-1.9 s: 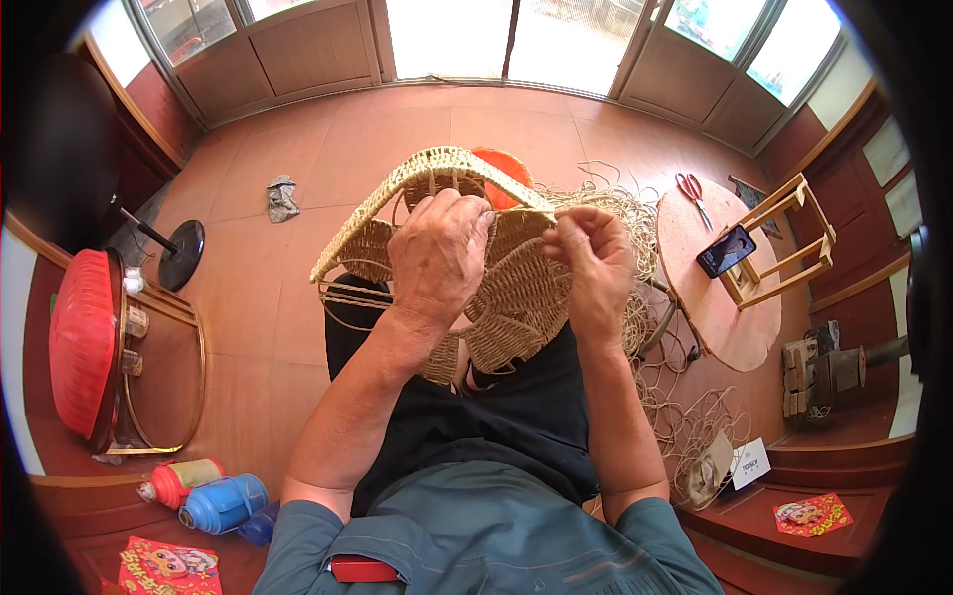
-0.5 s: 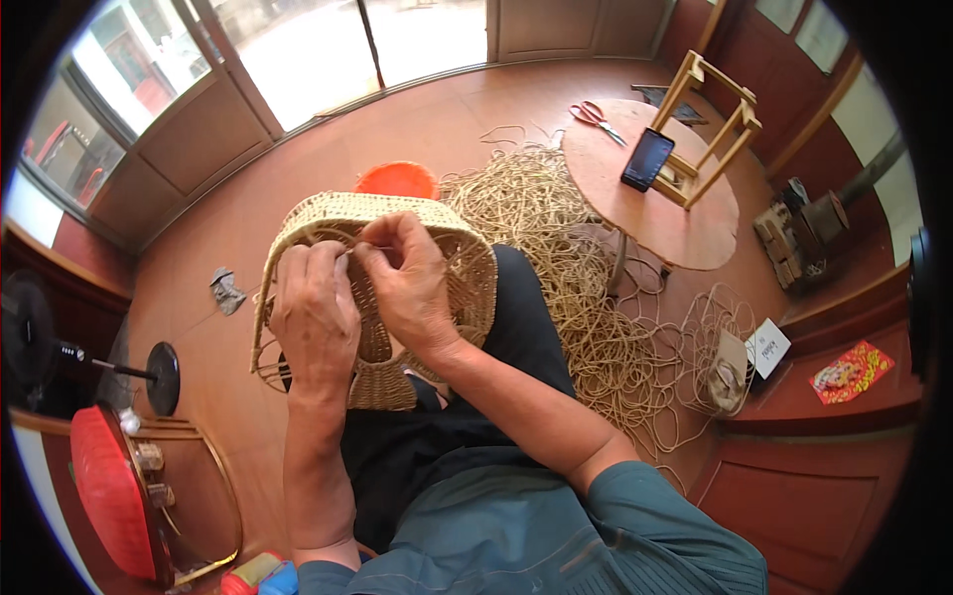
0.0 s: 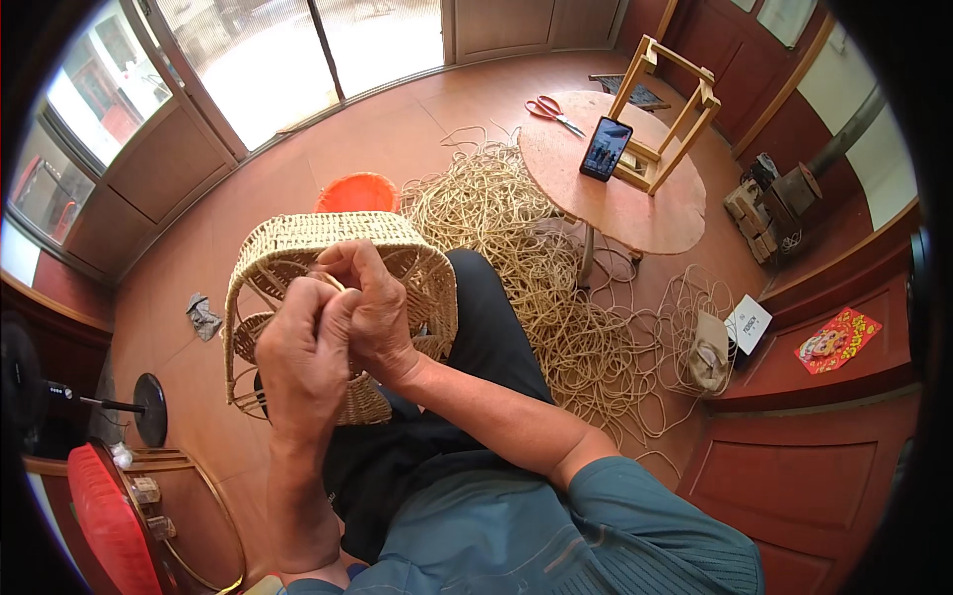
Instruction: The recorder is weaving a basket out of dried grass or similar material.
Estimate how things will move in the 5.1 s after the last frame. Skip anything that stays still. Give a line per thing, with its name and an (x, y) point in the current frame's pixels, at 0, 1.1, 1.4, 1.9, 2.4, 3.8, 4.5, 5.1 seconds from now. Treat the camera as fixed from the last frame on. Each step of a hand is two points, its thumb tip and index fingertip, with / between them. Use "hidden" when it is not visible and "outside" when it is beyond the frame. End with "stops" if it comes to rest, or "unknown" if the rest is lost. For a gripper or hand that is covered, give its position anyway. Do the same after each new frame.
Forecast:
woven straw basket with petal pattern: (345, 309) (329, 317) (328, 315) (325, 313) (329, 314) (310, 322) stops
short straw weaving strand: (334, 281) (307, 271) (321, 273) (320, 262) hidden (273, 308) (275, 276) hidden
left hand: (344, 291)/(332, 308) (300, 279)/(262, 231) (321, 281)/(261, 228) (317, 284)/(263, 231) (316, 294)/(311, 233) (260, 322)/(253, 330) (269, 285)/(240, 264) (277, 280)/(233, 248)
right hand: (312, 284)/(329, 262) (319, 275)/(318, 271) (331, 275)/(318, 269) (343, 277)/(324, 267) (344, 289)/(318, 271) (326, 308)/(290, 287) (315, 314)/(288, 284) (313, 313)/(292, 288)

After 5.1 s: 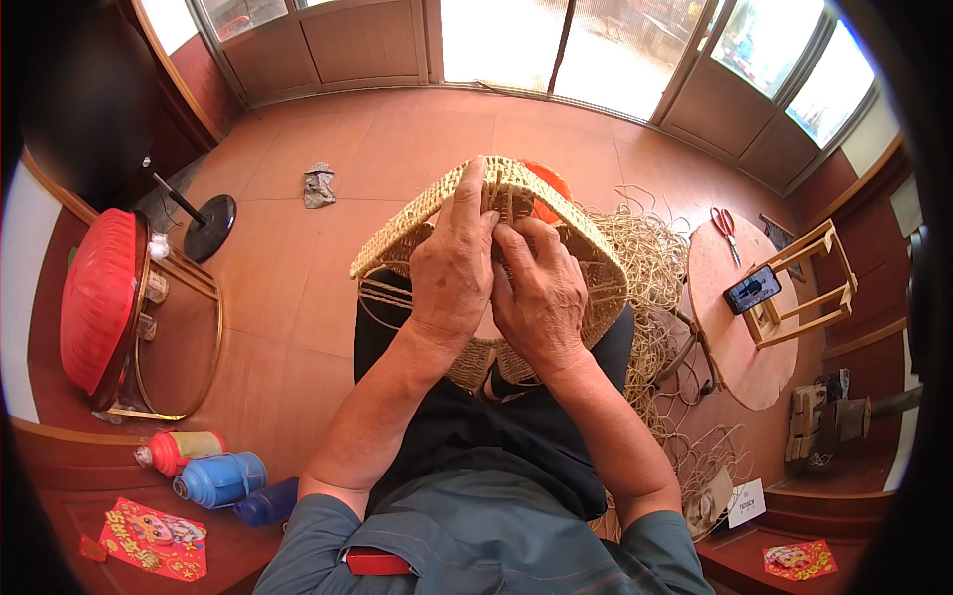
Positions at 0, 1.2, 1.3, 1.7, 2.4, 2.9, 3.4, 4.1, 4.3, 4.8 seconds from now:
short straw weaving strand: hidden hidden hidden hidden (450, 239) (442, 231) (432, 231) (449, 216) (460, 225) (462, 228)
left hand: (491, 212)/(480, 157) (455, 243)/(462, 221) (454, 245)/(462, 223) (462, 242)/(460, 235) (440, 243)/(440, 247) (432, 242)/(433, 246) (429, 239)/(426, 241) (435, 238)/(442, 223) (441, 238)/(451, 226) (447, 240)/(459, 229)

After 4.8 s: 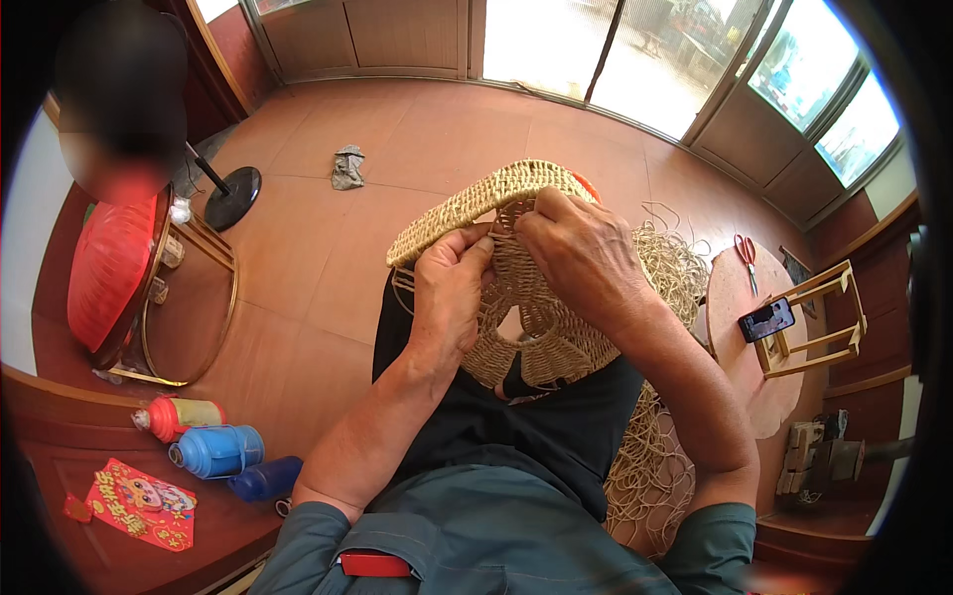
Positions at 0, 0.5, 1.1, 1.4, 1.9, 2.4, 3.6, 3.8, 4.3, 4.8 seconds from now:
woven straw basket with petal pattern: (518, 268) (517, 271) (522, 270) (549, 280) (549, 275) (530, 273) (525, 268) (519, 267) stops
short straw weaving strand: (503, 226) (501, 229) hidden hidden hidden (536, 237) (537, 236) (534, 241) (511, 237) (503, 237)
left hand: (487, 236)/(499, 227) (491, 240)/(502, 228) (487, 237)/(495, 217) (467, 237)/(476, 216) (480, 244)/(484, 218) (494, 237)/(495, 232) (486, 231)/(493, 237) (482, 232)/(501, 229) (491, 233)/(511, 234) (497, 234)/(514, 233)
right hand: (534, 235)/(535, 231) (526, 237)/(526, 230) (514, 243)/(528, 242) (505, 243)/(513, 247) (509, 242)/(523, 242) (573, 239)/(580, 232) (583, 242)/(581, 231) (570, 265)/(590, 239) (529, 252)/(532, 229) (515, 249)/(525, 239)

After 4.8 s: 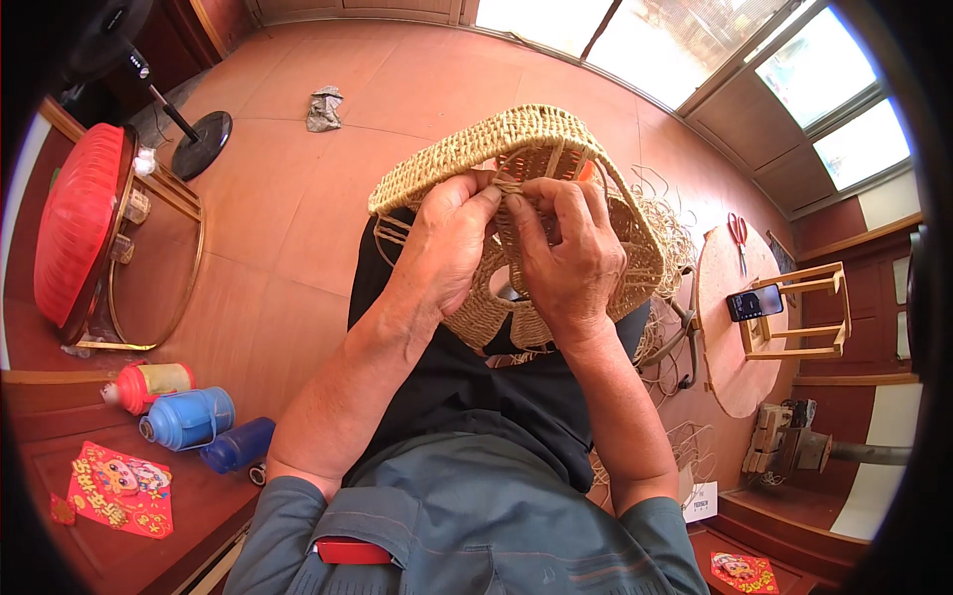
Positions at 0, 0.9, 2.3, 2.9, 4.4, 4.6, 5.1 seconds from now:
woven straw basket with petal pattern: (518, 223) (519, 223) (531, 228) (524, 230) (504, 244) (474, 241) (425, 234)
short straw weaving strand: (508, 186) (505, 183) (539, 185) hidden hidden hidden hidden
left hand: (501, 182)/(519, 183) (494, 180)/(514, 181) (428, 181)/(432, 185) (416, 300)/(417, 289) (363, 184)/(380, 198) (304, 182)/(324, 194) (285, 186)/(299, 206)
right hand: (520, 201)/(533, 191) (524, 204)/(528, 202) (628, 200)/(629, 190) (513, 157)/(507, 136) (641, 254)/(639, 253) (668, 311)/(655, 317) (579, 345)/(580, 345)

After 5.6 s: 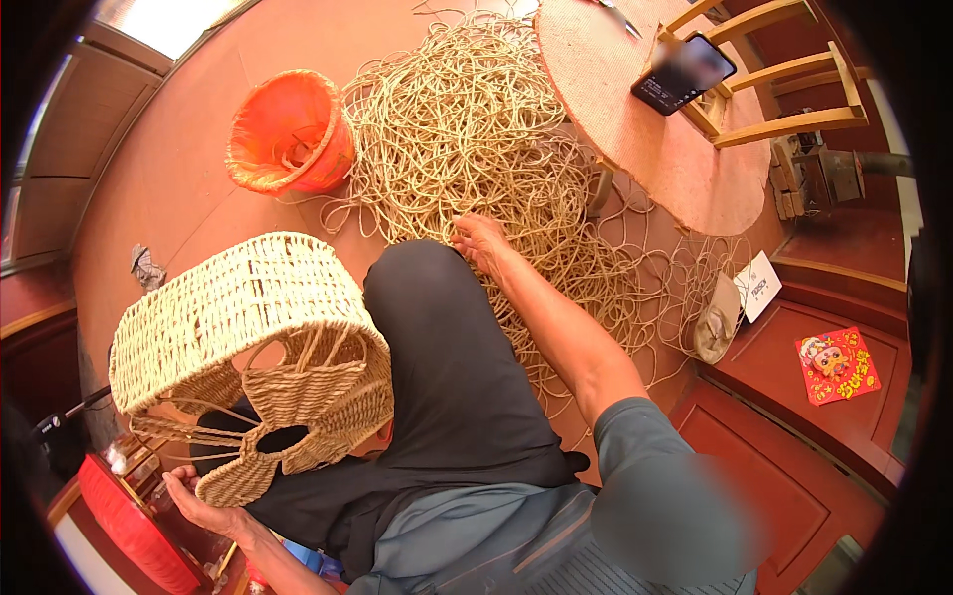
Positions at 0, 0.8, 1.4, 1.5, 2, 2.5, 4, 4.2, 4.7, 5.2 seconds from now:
woven straw basket with petal pattern: (253, 360) (256, 307) (241, 315) (238, 317) (228, 324) (229, 321) (267, 363) stops
long straw cord: hidden hidden hidden hidden hidden (510, 306) (515, 428) (451, 394) (413, 424) (442, 460)
left hand: (162, 477)/(177, 468) (159, 432)/(175, 422) (157, 444)/(168, 424) (156, 445)/(168, 427) (151, 445)/(164, 427) (152, 444)/(166, 426) (472, 475)/(469, 472) (273, 477)/(296, 486) (134, 520)/(139, 511) (382, 500)/(353, 446)
right hand: (454, 215)/(460, 215) (634, 230)/(621, 226) (530, 288)/(532, 280) (524, 293)/(525, 285) (509, 315)/(506, 311) (513, 292)/(505, 299) (636, 319)/(603, 344) (662, 239)/(648, 250) (671, 232)/(660, 236) (353, 520)/(346, 511)

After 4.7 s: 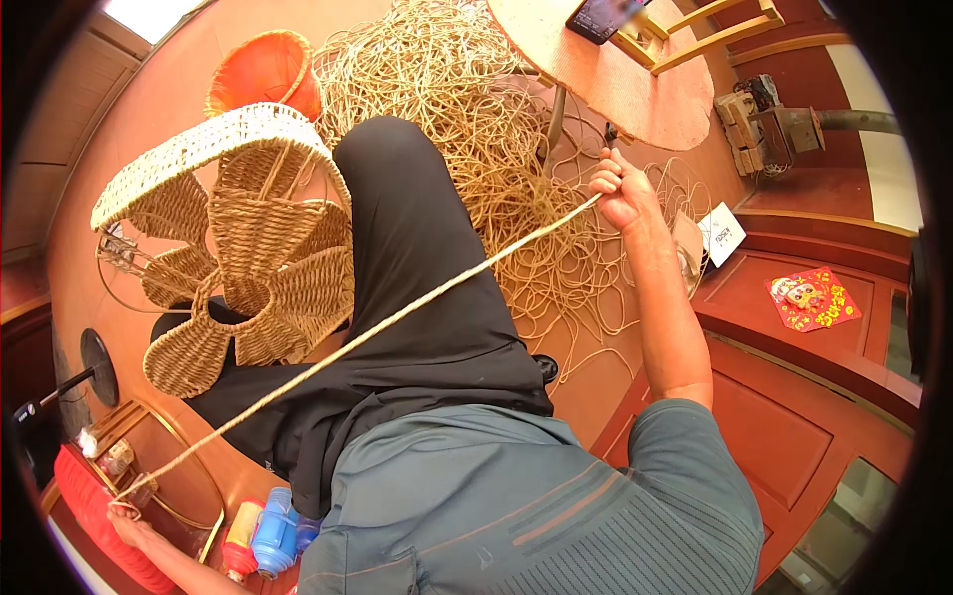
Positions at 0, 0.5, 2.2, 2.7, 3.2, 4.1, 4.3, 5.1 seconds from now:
long straw cord: (372, 332) (390, 290) (267, 283) (262, 400) (246, 430) (182, 274) (189, 272) (190, 360)
left hand: (103, 495)/(108, 488) (328, 357)/(301, 292) (253, 326)/(281, 286) (174, 338)/(184, 317) (157, 314)/(148, 307) (171, 287)/(161, 283) (174, 292)/(158, 286) (216, 237)/(209, 232)
right hand: (615, 147)/(604, 149) (291, 364)/(287, 364) (299, 343)/(291, 360) (305, 403)/(320, 414) (235, 280)/(211, 263) (205, 264)/(205, 258) (220, 253)/(221, 247) (205, 209)/(214, 194)

